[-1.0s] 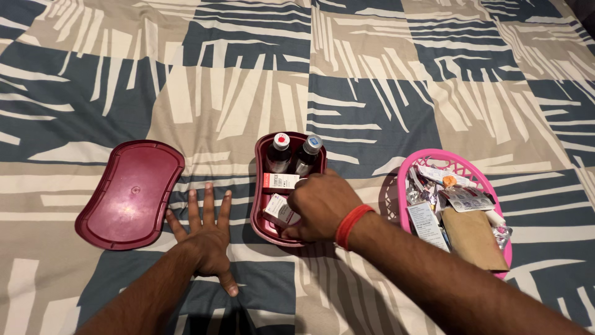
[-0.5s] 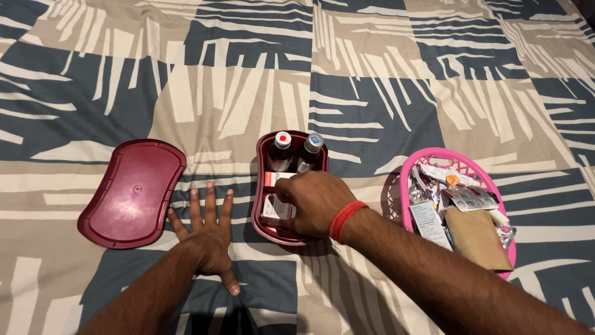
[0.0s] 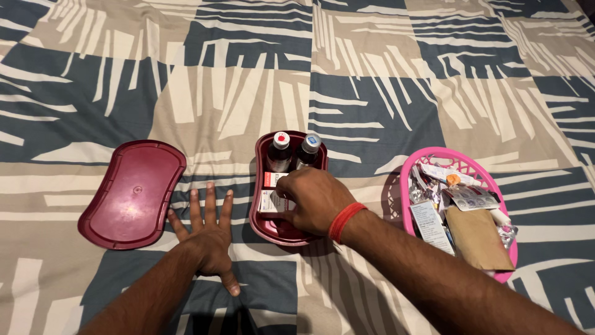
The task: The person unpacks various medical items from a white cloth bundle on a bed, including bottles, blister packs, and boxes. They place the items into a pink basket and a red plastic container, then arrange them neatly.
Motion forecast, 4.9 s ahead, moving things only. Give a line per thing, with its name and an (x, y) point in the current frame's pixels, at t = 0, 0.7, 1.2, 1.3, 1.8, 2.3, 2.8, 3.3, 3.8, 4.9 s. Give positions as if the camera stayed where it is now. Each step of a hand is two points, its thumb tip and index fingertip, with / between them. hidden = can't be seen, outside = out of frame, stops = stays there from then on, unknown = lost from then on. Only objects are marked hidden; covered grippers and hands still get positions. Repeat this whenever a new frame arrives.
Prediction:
right hand: (285, 213)/(285, 194) (290, 199)/(292, 200) (300, 210)/(301, 188) (306, 212)/(304, 187) (297, 227)/(308, 206) (282, 225)/(279, 211) (267, 221)/(276, 209) (264, 224)/(277, 218) (267, 219)/(278, 215) (280, 221)/(287, 218)

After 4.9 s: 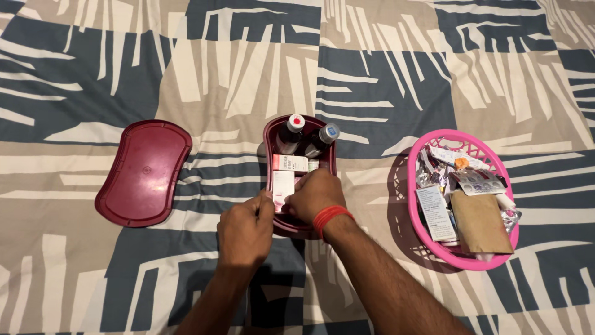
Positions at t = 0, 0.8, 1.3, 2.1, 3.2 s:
blue, green and white medicine box: (436, 214) (434, 199) (349, 190) (306, 197) (309, 197)
right hand: (288, 200)/(295, 197) (419, 206)/(440, 187) (357, 177)/(354, 148) (316, 182)/(311, 176) (316, 176)/(309, 170)

